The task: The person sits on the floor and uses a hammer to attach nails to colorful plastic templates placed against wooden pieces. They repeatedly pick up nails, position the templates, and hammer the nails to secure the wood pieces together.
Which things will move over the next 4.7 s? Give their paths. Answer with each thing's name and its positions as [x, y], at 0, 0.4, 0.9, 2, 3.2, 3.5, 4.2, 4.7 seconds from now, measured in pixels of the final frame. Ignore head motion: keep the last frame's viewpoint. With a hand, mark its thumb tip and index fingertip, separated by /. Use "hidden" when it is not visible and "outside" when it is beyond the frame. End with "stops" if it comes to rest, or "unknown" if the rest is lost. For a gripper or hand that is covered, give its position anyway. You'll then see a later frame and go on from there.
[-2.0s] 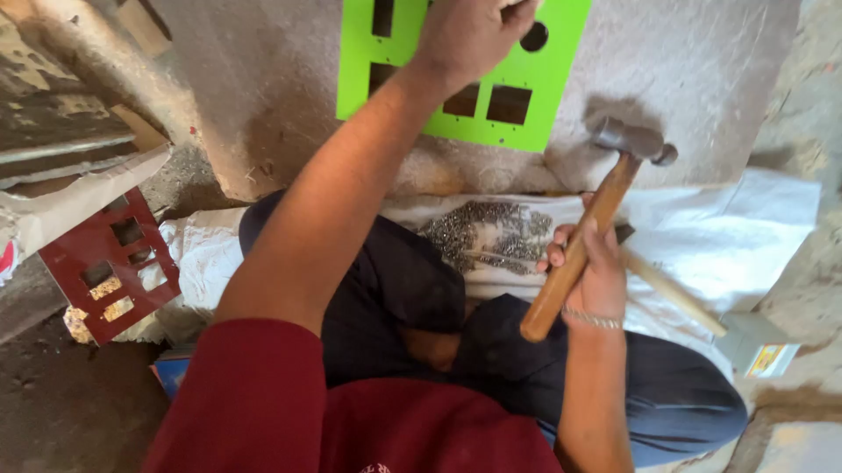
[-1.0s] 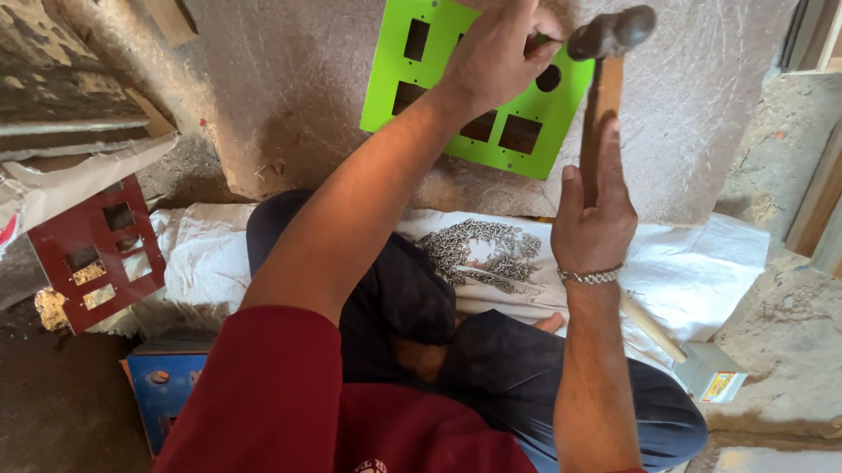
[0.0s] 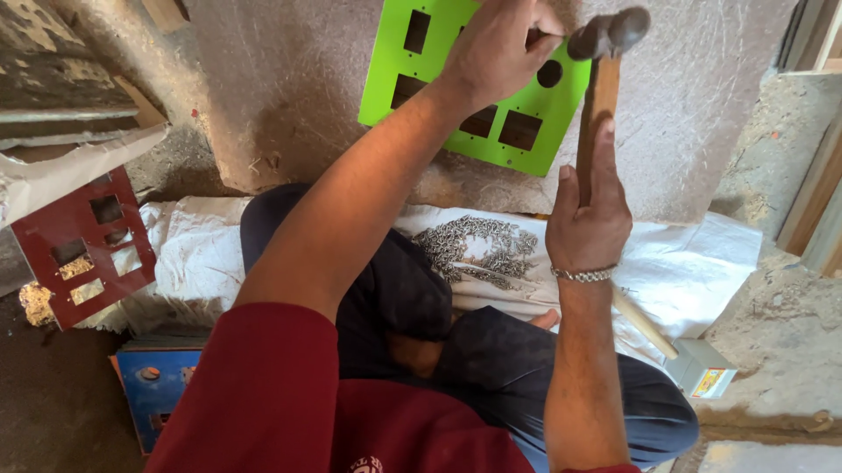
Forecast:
ball-peen hammer with wooden handle: [601, 99] [797, 224] [680, 102] [586, 243] [586, 243] [610, 226] [613, 229] [618, 211]
green template on wooden box: [479, 80] [479, 80] [479, 80] hidden [500, 64] stops
left hand: [556, 33]/[551, 15] [543, 30]/outside [536, 29]/outside unknown
right hand: [567, 173]/[607, 126] [693, 206]/[781, 190] [593, 162]/[642, 134] [418, 169]/[429, 135] [563, 276]/[615, 258] [572, 260]/[614, 249] [564, 259]/[592, 243] [586, 261]/[576, 240]

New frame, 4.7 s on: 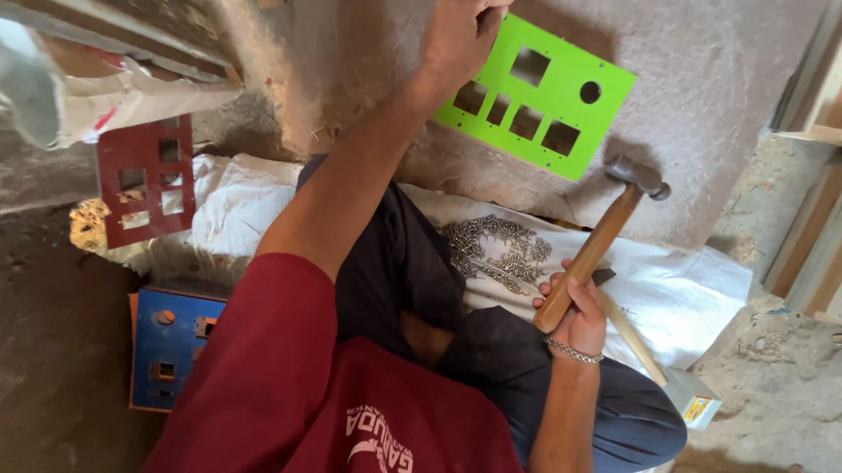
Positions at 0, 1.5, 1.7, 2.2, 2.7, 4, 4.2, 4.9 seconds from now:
ball-peen hammer with wooden handle: [609, 230] [505, 57] [506, 54] [507, 59] [505, 69] [493, 235] [544, 232] [592, 265]
green template on wooden box: [535, 95] [535, 95] [535, 95] [535, 95] [535, 95] [509, 91] [529, 100] [540, 74]
left hand: [499, 11]/[503, 2] [500, 25]/outside [498, 26]/outside [495, 26]/outside [483, 20]/outside [476, 17]/outside [468, 59]/[474, 27] [548, 43]/[552, 21]
right hand: [574, 281]/[567, 265] [511, 159]/[543, 111] [514, 160]/[544, 110] [516, 161]/[551, 109] [528, 146]/[557, 96] [480, 297]/[518, 268] [519, 265]/[560, 238] [550, 283]/[590, 264]

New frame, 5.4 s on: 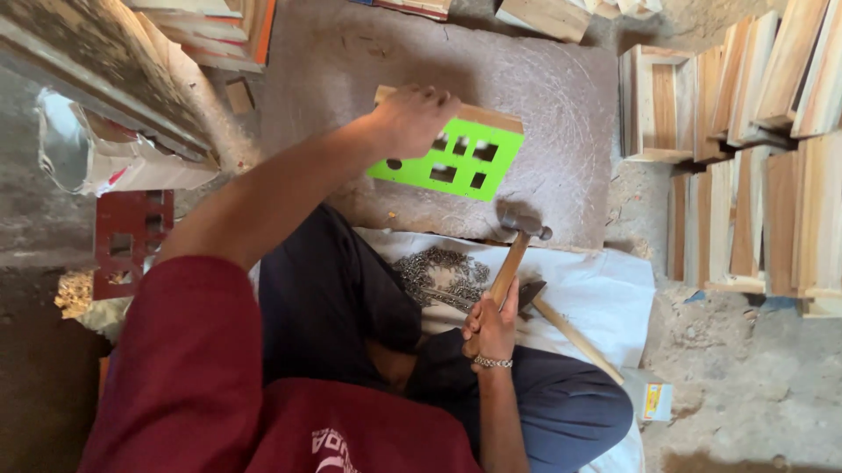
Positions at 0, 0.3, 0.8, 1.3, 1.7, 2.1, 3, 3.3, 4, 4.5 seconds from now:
ball-peen hammer with wooden handle: [509, 267] [527, 249] [469, 184] [506, 216] [514, 259] [498, 262] [507, 258] [508, 258] [507, 251] [506, 181]
small metal nail: hidden hidden hidden hidden hidden hidden hidden [468, 115] [477, 125] [480, 132]
left hand: [435, 132]/[443, 109] [449, 170]/[440, 124] [448, 172]/[441, 123] [448, 144]/[447, 104] [441, 140]/[434, 106] [426, 302]/[428, 293] [450, 213]/[453, 211] [464, 119]/[472, 111] [470, 127]/[479, 123] [470, 128]/[478, 119]
right hand: [486, 297]/[516, 280] [485, 293]/[523, 271] [456, 258]/[479, 218] [478, 277]/[507, 249] [496, 292]/[523, 273] [484, 290]/[507, 266] [491, 287]/[516, 267] [491, 284]/[516, 266] [493, 275]/[512, 260] [491, 229]/[516, 198]

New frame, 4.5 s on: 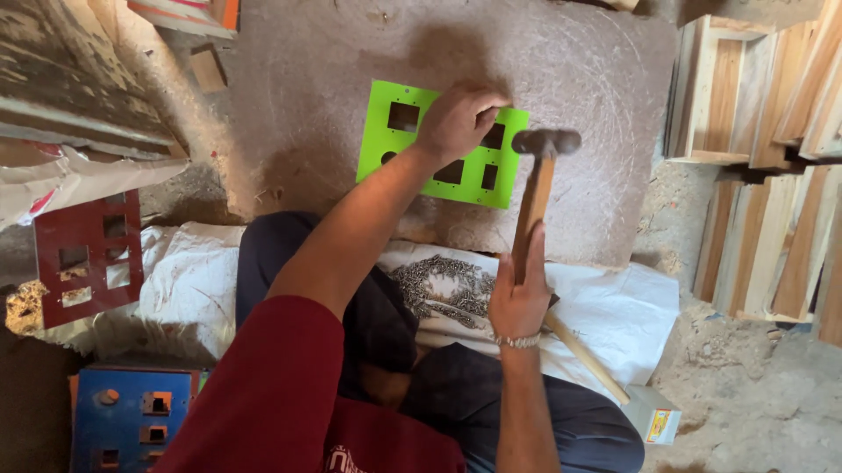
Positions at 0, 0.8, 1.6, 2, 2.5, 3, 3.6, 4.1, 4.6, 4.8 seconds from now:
ball-peen hammer with wooden handle: [535, 197] [528, 154] [534, 153] [509, 154] [533, 167] [532, 276] [536, 291] [530, 289] [528, 282] [555, 263]
small metal nail: hidden hidden hidden hidden hidden hidden hidden [412, 112] [425, 87] [430, 79]
left hand: [494, 108]/[505, 97] [493, 105]/[490, 57] [485, 105]/[480, 52] [471, 106]/[475, 68] [473, 107]/[478, 70] [480, 254]/[485, 225] [433, 289]/[431, 285] [409, 118]/[416, 109] [406, 100]/[420, 75] [427, 85]/[434, 74]
right hand: [509, 254]/[545, 224] [507, 217]/[537, 178] [515, 220]/[545, 185] [510, 213]/[532, 181] [500, 230]/[532, 197] [513, 303]/[545, 277] [512, 314]/[548, 287] [512, 310]/[523, 287] [504, 302]/[531, 283] [517, 306]/[559, 286]

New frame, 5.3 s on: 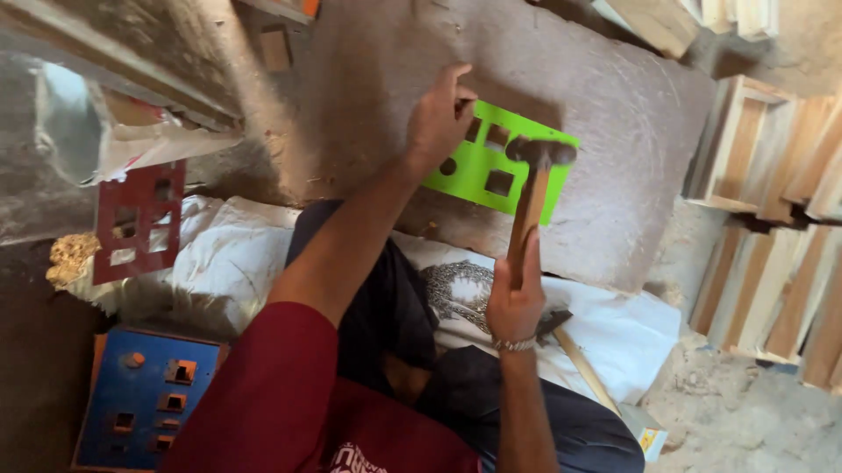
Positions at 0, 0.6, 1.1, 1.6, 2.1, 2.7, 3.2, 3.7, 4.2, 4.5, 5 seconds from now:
ball-peen hammer with wooden handle: [529, 206] [511, 141] [522, 142] [508, 130] [533, 190] [577, 275] [567, 254] [565, 251] [579, 282] [588, 269] [608, 267]
green template on wooden box: [497, 160] [497, 160] [497, 160] [497, 160] [497, 160] [532, 183] [708, 211] hidden hidden hidden hidden
open wooden box: [743, 145] [743, 145] [743, 145] [743, 145] [743, 145] [743, 145] [743, 145] [743, 145] [743, 145] [829, 108] [837, 88]
left hand: [470, 103]/[464, 69] [471, 105]/[454, 70] [464, 106]/[449, 63] [455, 100]/[451, 69] [457, 99]/[457, 78] [469, 201]/[487, 205] [574, 247]/[632, 252] unknown
right hand: [500, 261]/[534, 232] [496, 206]/[517, 163] [509, 208]/[539, 168] [494, 199]/[517, 160] [506, 243]/[542, 213] [552, 300]/[585, 286] [546, 269]/[575, 253] [545, 272]/[572, 255] [560, 297]/[586, 277] [568, 286]/[592, 266] [584, 289]/[610, 269]

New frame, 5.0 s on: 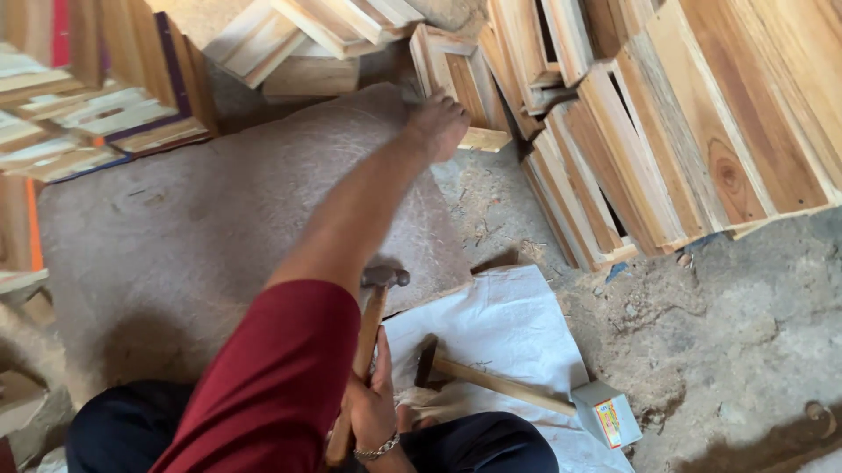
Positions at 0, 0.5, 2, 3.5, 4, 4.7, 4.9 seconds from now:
ball-peen hammer with wooden handle: [367, 335] [350, 356] [292, 333] [301, 362] [376, 302] [390, 342] [386, 338]
open wooden box: [460, 89] [263, 209] [212, 287] [290, 252] [278, 298] stops
left hand: [448, 139]/[453, 126] [312, 280]/[300, 261] [177, 294]/[178, 281] [231, 284]/[211, 259] outside outside outside
right hand: [347, 372]/[382, 332] [331, 382]/[361, 342] [271, 381]/[275, 344] [294, 402]/[308, 348] [360, 325]/[388, 289] [371, 380]/[402, 339] [370, 382]/[400, 339]

